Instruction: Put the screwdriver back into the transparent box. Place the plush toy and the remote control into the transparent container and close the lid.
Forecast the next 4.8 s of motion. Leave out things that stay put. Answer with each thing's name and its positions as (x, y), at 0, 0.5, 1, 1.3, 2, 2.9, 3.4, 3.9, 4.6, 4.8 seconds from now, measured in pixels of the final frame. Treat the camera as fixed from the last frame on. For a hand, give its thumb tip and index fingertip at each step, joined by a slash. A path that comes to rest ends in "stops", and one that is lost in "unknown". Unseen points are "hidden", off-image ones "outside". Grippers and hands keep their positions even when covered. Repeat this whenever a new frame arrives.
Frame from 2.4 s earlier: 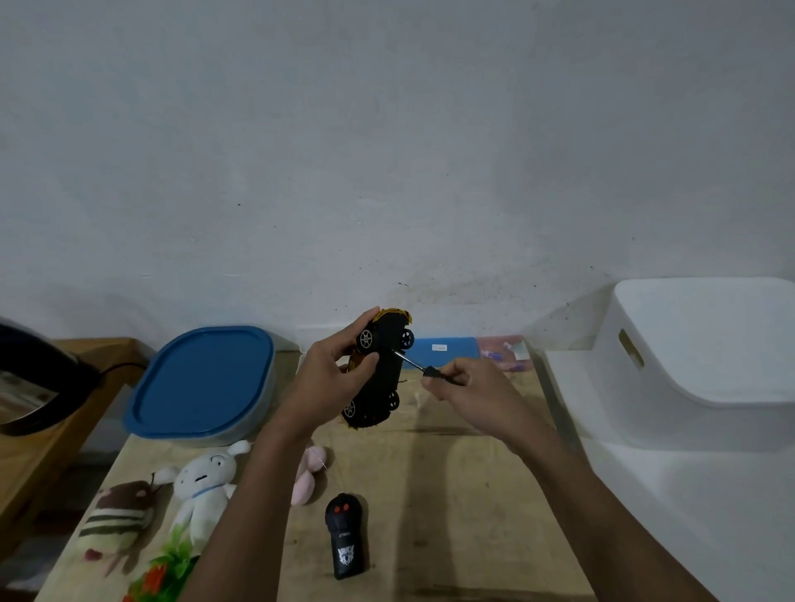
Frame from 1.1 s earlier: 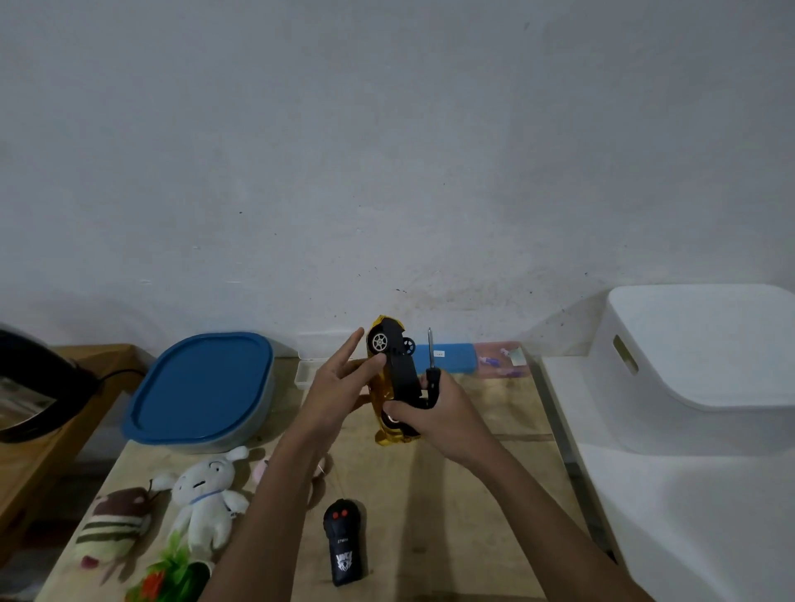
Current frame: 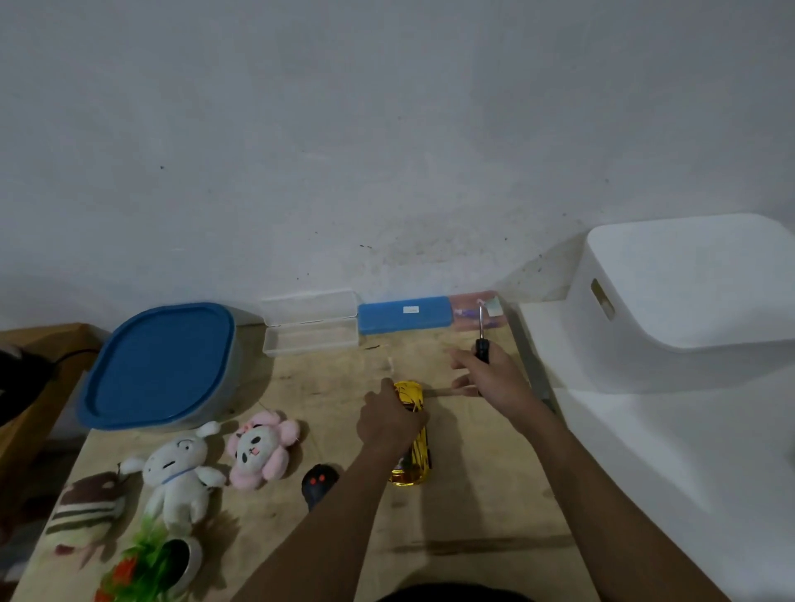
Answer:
gold toy car: (410, 433) (415, 432) (388, 429) stops
black-handled screwdriver: (482, 340) (489, 336) (378, 334) (314, 330) (299, 342) hidden hidden hidden hidden hidden
slim transparent hinged box: (311, 326) (311, 326) (311, 326) (300, 320) (286, 326) (305, 322) (305, 320) (311, 324) stops
left hand: (429, 410)/(393, 389) (431, 410)/(393, 383) (296, 338)/(282, 350) (270, 350)/(278, 357) (267, 347)/(277, 352) (278, 332)/(282, 341) (283, 317)/(283, 331) (147, 323)/(154, 316) (83, 402)/(103, 400) (81, 403)/(102, 401)
right hand: (452, 348)/(455, 352) (459, 344)/(464, 354) (376, 338)/(376, 350) (320, 331)/(321, 331) (303, 317)/(310, 301) (316, 334)/(301, 315) (311, 319)/(309, 313) (252, 334)/(245, 333) (94, 430)/(121, 389) (84, 423)/(117, 389)

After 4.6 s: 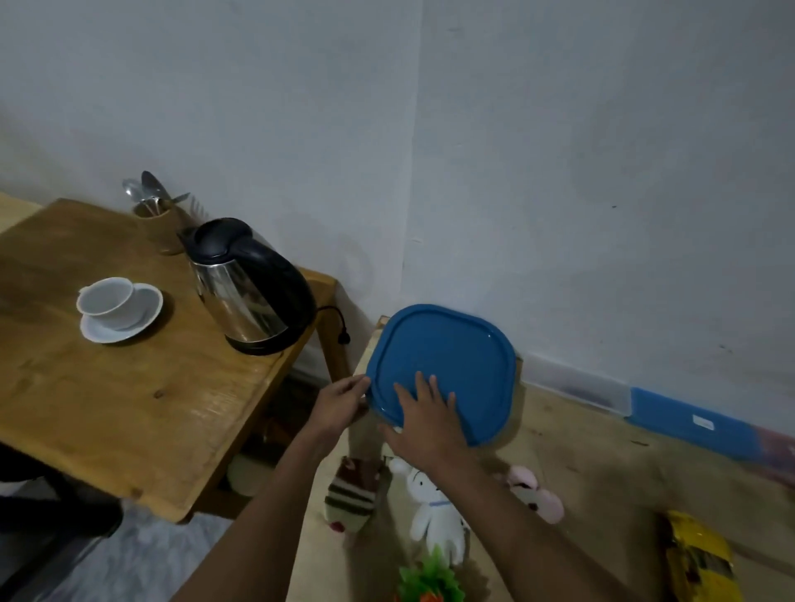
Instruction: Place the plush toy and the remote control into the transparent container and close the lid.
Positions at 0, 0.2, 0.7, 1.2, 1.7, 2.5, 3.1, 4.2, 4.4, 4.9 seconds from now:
blue container lid: (442, 375) (442, 375) (454, 349) (596, 398) (591, 433) (589, 445) stops
white dog plush: (436, 509) (436, 509) (436, 509) (436, 509) (436, 509) (436, 509) (436, 509) (438, 486) (429, 488) (411, 470)
pink flower plush: (532, 496) (532, 496) (532, 496) (532, 496) (532, 496) (512, 510) (500, 547) (497, 558) (500, 558) (540, 497)
striped cake plush: (353, 493) (353, 493) (353, 493) (353, 493) (353, 493) (365, 477) (371, 474) (381, 469) (379, 469) (360, 469)
small potted artificial plant: (430, 585) (430, 585) (430, 585) (430, 585) (430, 585) (430, 585) (430, 585) (435, 598) (449, 598) (487, 520)
left hand: (367, 379)/(376, 380) (364, 378)/(377, 382) (372, 375)/(374, 378) (369, 376)/(372, 375) (372, 374)/(365, 370) (395, 480)/(370, 455) (418, 472)/(401, 471) (456, 502)/(387, 464) (448, 508)/(391, 469) (418, 489)/(410, 488)
right hand: (383, 418)/(400, 380) (370, 404)/(393, 378) (392, 356)/(407, 347) (579, 430)/(580, 394) (532, 473)/(547, 426) (494, 558)/(495, 499) (489, 565)/(485, 523) outside/(462, 566) outside/(470, 571) (487, 549)/(505, 508)

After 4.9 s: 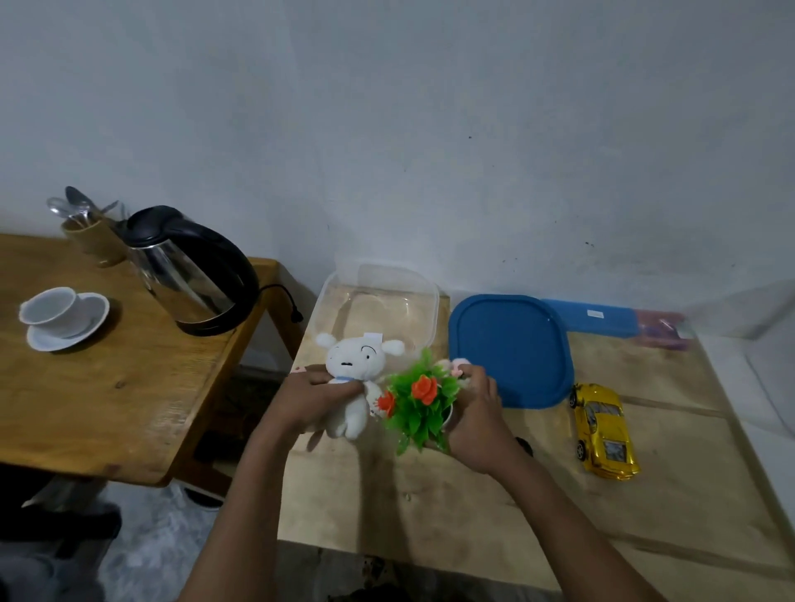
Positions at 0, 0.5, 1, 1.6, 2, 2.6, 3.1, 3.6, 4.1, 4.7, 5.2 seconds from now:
white dog plush: (354, 379) (355, 282) (381, 289) (379, 304) stops
pink flower plush: (457, 374) (426, 274) (403, 280) (407, 312) stops
striped cake plush: (308, 382) (315, 288) (339, 287) (345, 310) (345, 310) (345, 310) (345, 310) (345, 310) (348, 314) (353, 314) (355, 318)
small potted artificial plant: (420, 401) (386, 291) (379, 318) (369, 345) stops
black remote control: (524, 447) (524, 447) (524, 447) (524, 447) (524, 447) (524, 447) (518, 452) (458, 320) (410, 268) (380, 277) (386, 281)
left hand: (358, 386)/(352, 388) (351, 288)/(351, 299) (346, 280)/(353, 287) (321, 305)/(323, 295) (319, 308)/(319, 299) (321, 313)/(320, 305) (321, 309)/(317, 300) (321, 293)/(333, 296) (341, 293)/(346, 296) (343, 292)/(347, 295) (343, 295)/(345, 303)
right hand: (421, 421)/(429, 386) (387, 316)/(396, 296) (389, 325)/(384, 304) (393, 339)/(381, 319) (409, 324)/(407, 317) (492, 437)/(545, 420) (495, 443)/(536, 420) (441, 331)/(461, 295) (411, 273)/(405, 248) (386, 278)/(386, 269) (383, 283)/(385, 277)

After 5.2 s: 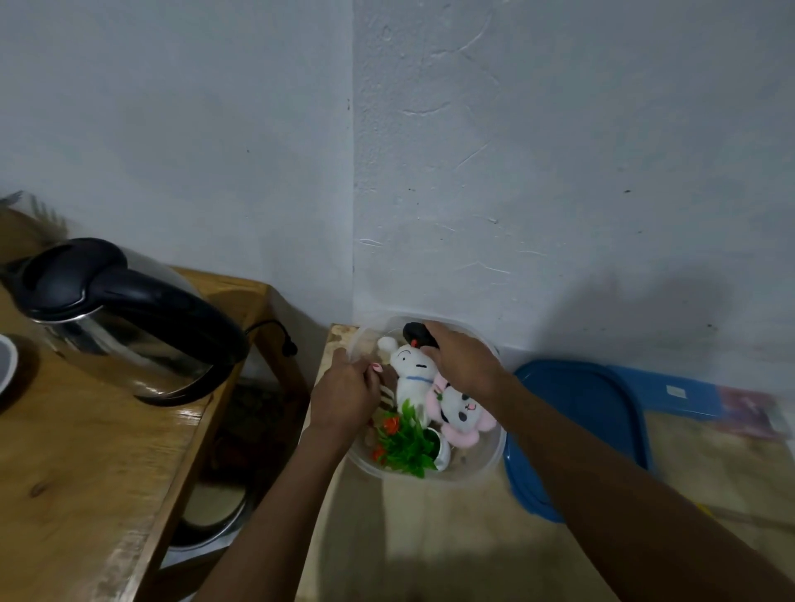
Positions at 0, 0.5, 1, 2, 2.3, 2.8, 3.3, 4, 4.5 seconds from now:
blue container lid: (578, 438) (578, 438) (578, 438) (578, 438) (578, 438) (562, 439) (594, 407) (423, 395) (422, 400)
pink flower plush: (461, 411) (461, 411) (473, 398) (465, 404) (460, 412) (460, 412) (460, 412) hidden hidden
left hand: (370, 364)/(370, 368) (372, 367)/(366, 364) (373, 368)/(361, 331) (355, 372)/(348, 353) (350, 374)/(355, 373) (352, 373)/(356, 372) (353, 360)/(356, 361) (363, 367)/(361, 358) (364, 374)/(356, 331)
right hand: (424, 347)/(424, 334) (433, 350)/(427, 337) (410, 417)/(409, 392) (442, 431)/(432, 409) (585, 421)/(604, 401) (632, 410)/(632, 404) (729, 392)/(727, 375) (502, 372)/(509, 357) (477, 372)/(497, 343)

